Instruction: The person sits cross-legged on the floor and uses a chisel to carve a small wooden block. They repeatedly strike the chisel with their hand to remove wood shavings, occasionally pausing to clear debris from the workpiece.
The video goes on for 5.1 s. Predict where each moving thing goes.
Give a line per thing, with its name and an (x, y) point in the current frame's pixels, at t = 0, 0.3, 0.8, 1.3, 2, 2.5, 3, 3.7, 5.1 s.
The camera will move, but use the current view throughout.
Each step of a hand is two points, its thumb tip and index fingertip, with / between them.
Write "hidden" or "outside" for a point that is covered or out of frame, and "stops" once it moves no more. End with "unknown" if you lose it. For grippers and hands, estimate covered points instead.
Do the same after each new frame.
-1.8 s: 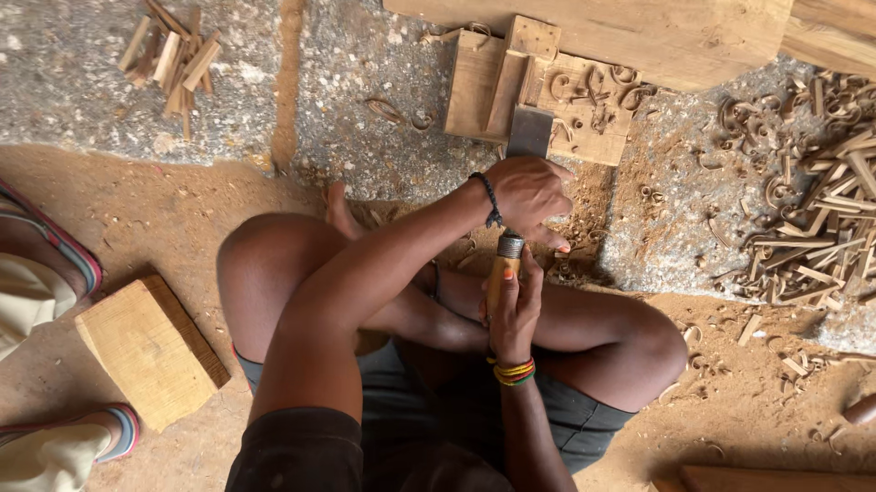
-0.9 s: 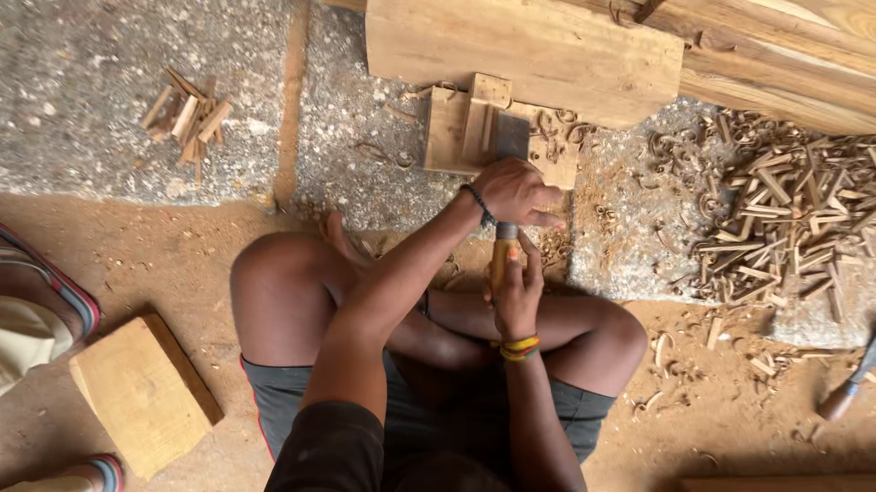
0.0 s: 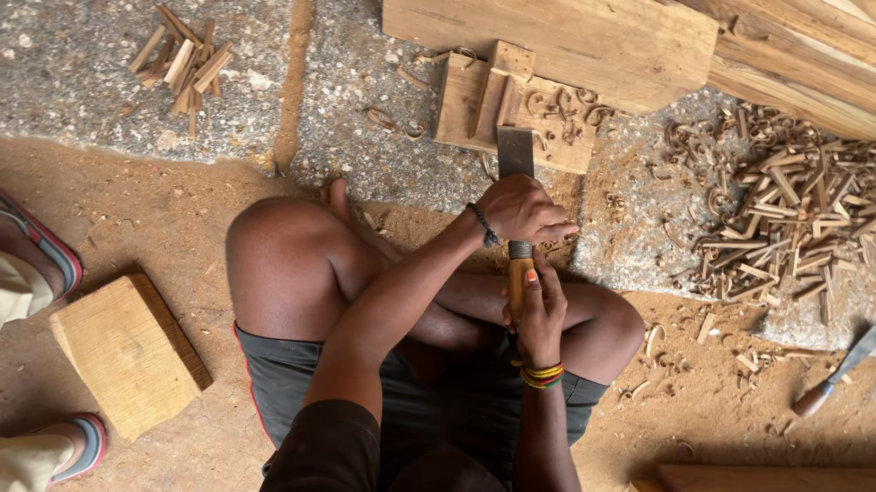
wide chisel with yellow wooden handle: (519, 230) (520, 228) (519, 228) (519, 227) (508, 226) (504, 209) (504, 177) (543, 201) (545, 210)
small thin brown wooden stick: (508, 101) (508, 101) (508, 101) (508, 101) (508, 101) (508, 101) (508, 101) (508, 101) (491, 91)
left hand: (571, 233)/(551, 226) (572, 233)/(550, 227) (571, 229)/(552, 223) (571, 229)/(550, 223) (559, 227)/(534, 220) (555, 212)/(528, 208) (554, 176)/(522, 175) (564, 205)/(551, 194) (485, 120)/(476, 101)
right hand: (532, 272)/(532, 247) (533, 271)/(533, 246) (533, 270)/(532, 245) (533, 270)/(532, 245) (516, 265)/(519, 242) (508, 250)/(511, 232) (511, 216)/(512, 198) (543, 240)/(548, 218) (544, 251)/(549, 231)

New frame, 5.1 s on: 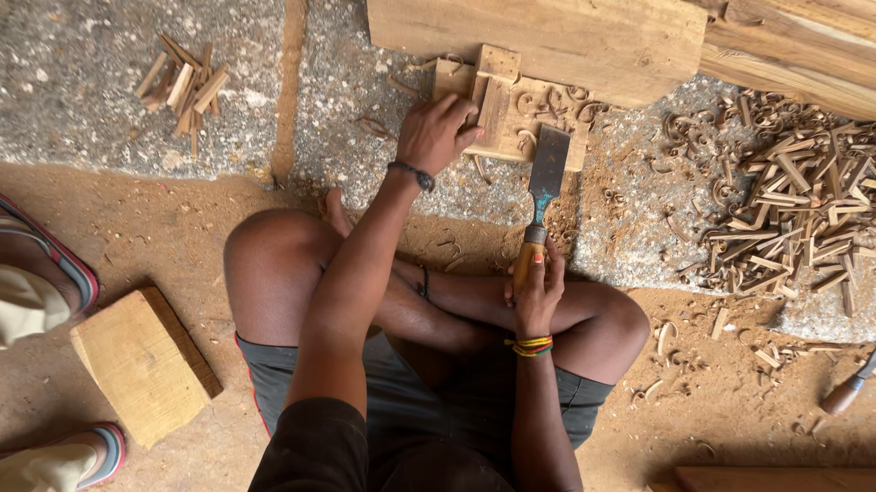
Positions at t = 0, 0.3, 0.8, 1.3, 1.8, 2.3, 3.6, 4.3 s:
wide chisel with yellow wooden handle: (539, 216) (538, 216) (504, 229) (501, 228) (495, 208) (489, 180) (500, 196) (497, 174)
left hand: (477, 129)/(467, 111) (491, 134)/(480, 77) (556, 241)/(527, 222) (547, 229)/(512, 219) (543, 216)/(514, 204) (541, 192)/(515, 179) (552, 198)/(516, 186) (544, 184)/(519, 165)
right hand: (539, 257)/(546, 236) (538, 260)/(546, 237) (514, 272)/(518, 249) (512, 267)/(514, 245) (495, 248)/(501, 230) (490, 211)/(498, 192) (506, 236)/(510, 215) (498, 219)/(504, 199)

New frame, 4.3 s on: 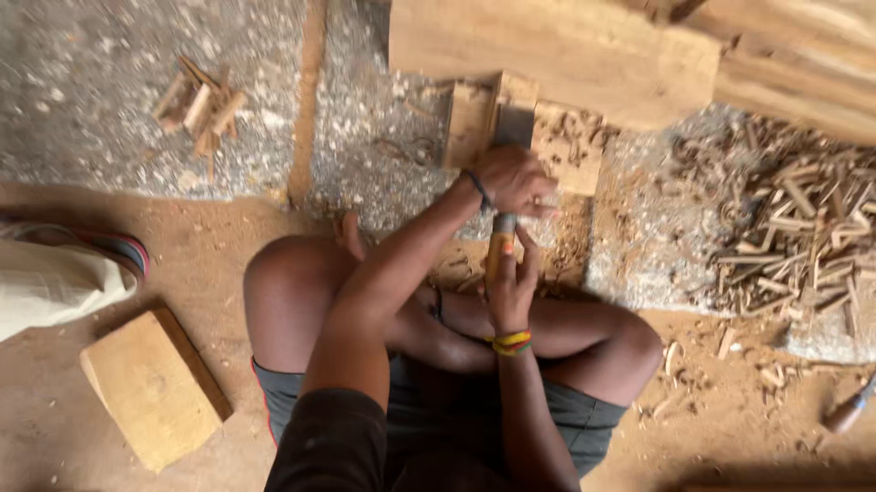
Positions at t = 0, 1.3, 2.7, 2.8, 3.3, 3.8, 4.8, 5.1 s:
wide chisel with yellow wooden handle: (508, 202) (547, 257) (507, 244) (504, 243) (503, 222) (497, 202) (564, 264) (556, 257)
left hand: (553, 212)/(528, 193) (493, 163)/(483, 147) (555, 233)/(520, 234) (553, 233)/(519, 232) (551, 218)/(521, 214) (544, 214)/(518, 197) (488, 155)/(482, 134) (488, 155)/(477, 135)
right hand: (510, 246)/(515, 226) (545, 297)/(548, 284) (522, 285)/(516, 275) (515, 286)/(512, 277) (510, 266)/(508, 250) (501, 243)/(503, 228) (564, 301)/(558, 291) (557, 301)/(554, 288)

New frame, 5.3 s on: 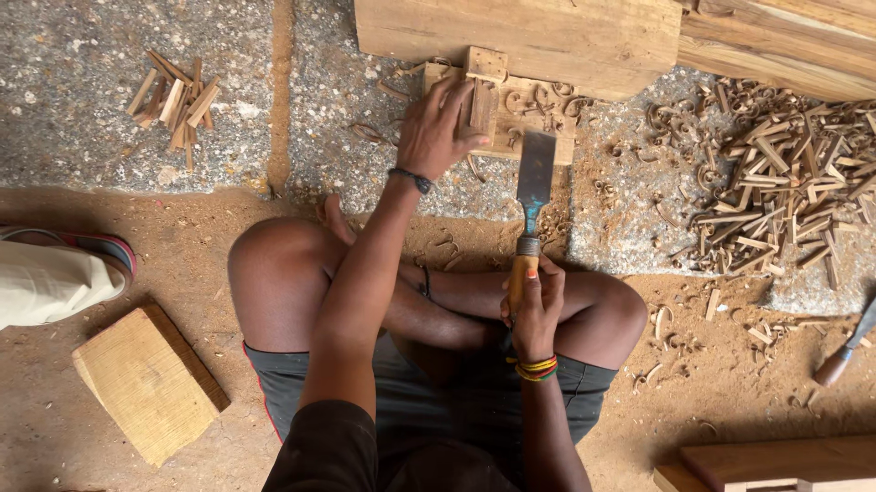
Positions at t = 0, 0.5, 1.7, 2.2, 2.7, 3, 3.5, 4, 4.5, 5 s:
wide chisel with yellow wooden handle: (530, 225) (498, 225) (491, 195) (487, 183) (569, 226) (555, 226) (551, 225) (541, 228) (537, 237) (519, 221)
small thin brown wooden stick: (478, 105) (483, 99) (483, 99) (488, 106) (493, 112) (496, 125) (395, 41) (173, 101) hidden hidden
left hand: (484, 140)/(464, 81) (555, 234)/(534, 215) (547, 199)/(505, 187) (544, 189)/(513, 175) (500, 141)/(479, 113) (477, 121)/(472, 116) (371, 60)/(374, 56) (171, 100)/(131, 79) (363, 114)/(356, 112) (679, 175)/(684, 167)
right hand: (532, 269)/(532, 260) (511, 267)/(508, 256) (497, 233)/(496, 227) (497, 224)/(493, 215) (565, 262)/(561, 259) (553, 263)/(551, 262) (546, 260)/(549, 260) (536, 262)/(540, 260) (518, 274)/(532, 271) (497, 271)/(516, 262)

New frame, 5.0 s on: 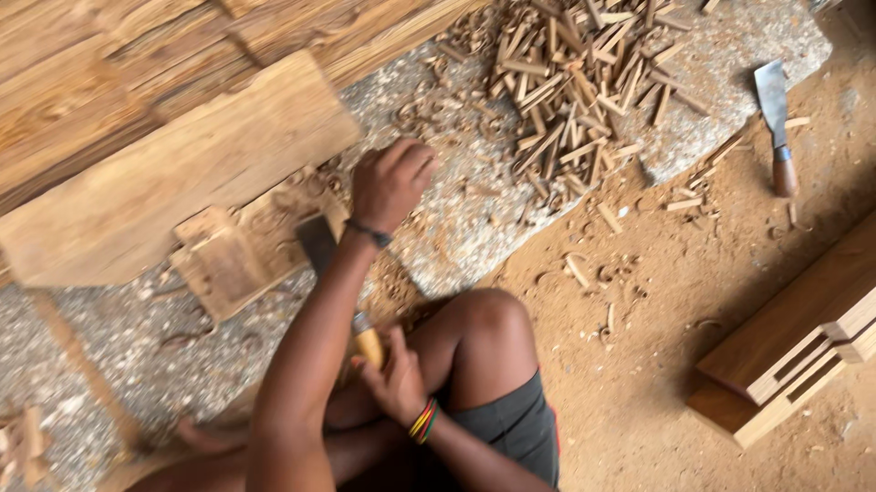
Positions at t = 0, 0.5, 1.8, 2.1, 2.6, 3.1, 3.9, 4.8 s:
wide chisel with yellow wooden handle: (350, 301) (352, 314) (371, 310) (353, 312) (360, 303) (371, 299) (359, 296) (337, 333)
small pale wooden stick: hidden hidden hidden (507, 61) (497, 109) (258, 222) (246, 223) (220, 248)
left hand: (435, 161)/(430, 153) (515, 106)/(512, 81) (516, 104)/(510, 78) (531, 93)/(527, 75) (488, 126)/(477, 123) (283, 234)/(258, 234) (260, 223)/(252, 249) (386, 313)/(357, 311)
right hand: (363, 360)/(377, 335) (372, 367)/(382, 340) (375, 369)/(390, 334) (384, 358)/(391, 336) (374, 362)/(389, 342) (377, 351)/(391, 327) (368, 346)/(383, 321) (364, 373)/(364, 356)

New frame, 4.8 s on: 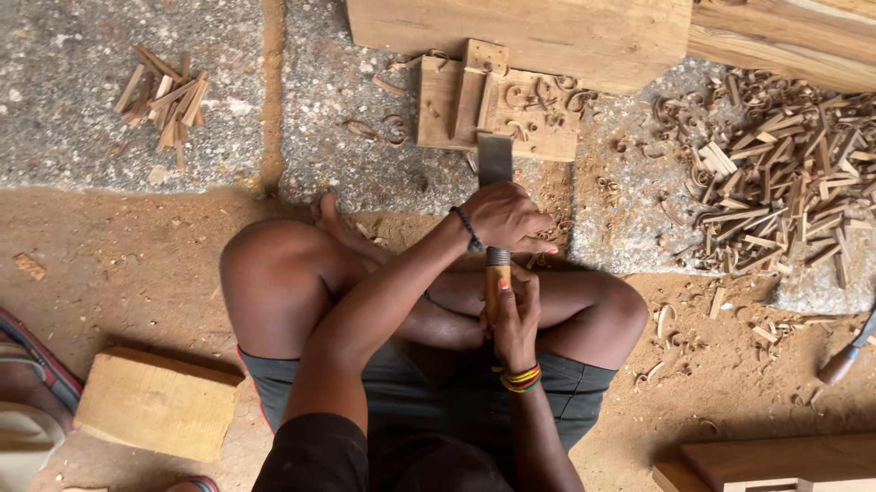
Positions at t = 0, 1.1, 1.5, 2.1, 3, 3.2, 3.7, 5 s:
wide chisel with yellow wooden handle: (497, 235) (494, 226) (499, 203) (502, 190) (520, 233) (517, 227) (513, 226) (507, 224)
left hand: (551, 251)/(522, 231) (547, 237)/(515, 223) (552, 213)/(516, 198) (565, 193)/(540, 180) (569, 232)/(531, 227) (569, 225)/(534, 226) (563, 222)/(531, 219) (560, 218)/(533, 217)
right hand: (505, 283)/(506, 268) (492, 272)/(496, 261) (497, 245)/(500, 242) (511, 232)/(506, 225) (533, 279)/(532, 267) (531, 274)/(529, 263) (528, 273)/(526, 261) (518, 266)/(514, 261)

